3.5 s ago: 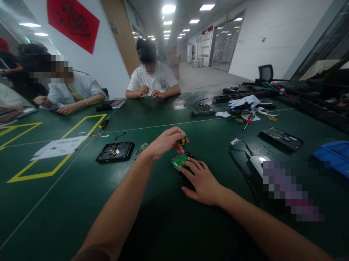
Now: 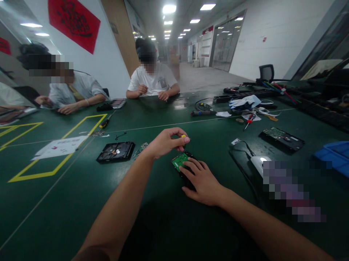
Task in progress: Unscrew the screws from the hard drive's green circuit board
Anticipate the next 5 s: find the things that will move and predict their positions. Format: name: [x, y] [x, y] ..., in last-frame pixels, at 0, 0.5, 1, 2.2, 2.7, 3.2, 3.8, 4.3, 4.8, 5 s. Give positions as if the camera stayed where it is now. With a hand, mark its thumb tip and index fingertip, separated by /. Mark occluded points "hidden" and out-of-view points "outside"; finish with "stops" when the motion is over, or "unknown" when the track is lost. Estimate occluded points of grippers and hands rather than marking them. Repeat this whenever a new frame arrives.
left hand: [190, 140]/[187, 139] [189, 137]/[186, 137] [187, 134]/[185, 136] [191, 136]/[184, 137] [186, 134]/[189, 135] [190, 138]/[184, 138] [183, 134]/[189, 132] [187, 138]/[191, 132] [181, 138]/[192, 136] [182, 138]/[192, 135]

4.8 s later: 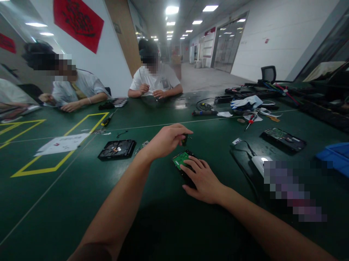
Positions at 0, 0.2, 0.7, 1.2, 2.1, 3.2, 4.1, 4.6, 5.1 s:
left hand: [182, 137]/[194, 134] [183, 136]/[194, 133] [184, 136]/[196, 132] [184, 134]/[194, 132] [186, 135]/[190, 131] [184, 133]/[191, 127] [190, 138]/[184, 135] [182, 137]/[192, 133] [186, 136]/[191, 130]

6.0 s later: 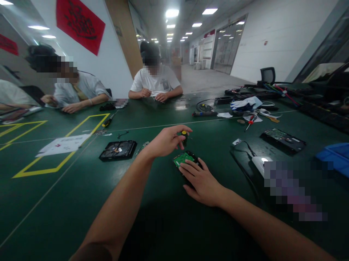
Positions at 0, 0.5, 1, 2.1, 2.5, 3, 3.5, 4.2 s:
left hand: [184, 137]/[192, 133] [188, 138]/[190, 134] [186, 136]/[192, 133] [192, 140]/[189, 139] [188, 135]/[190, 131] [188, 134]/[188, 134] [187, 129]/[190, 133] [189, 134]/[187, 137]

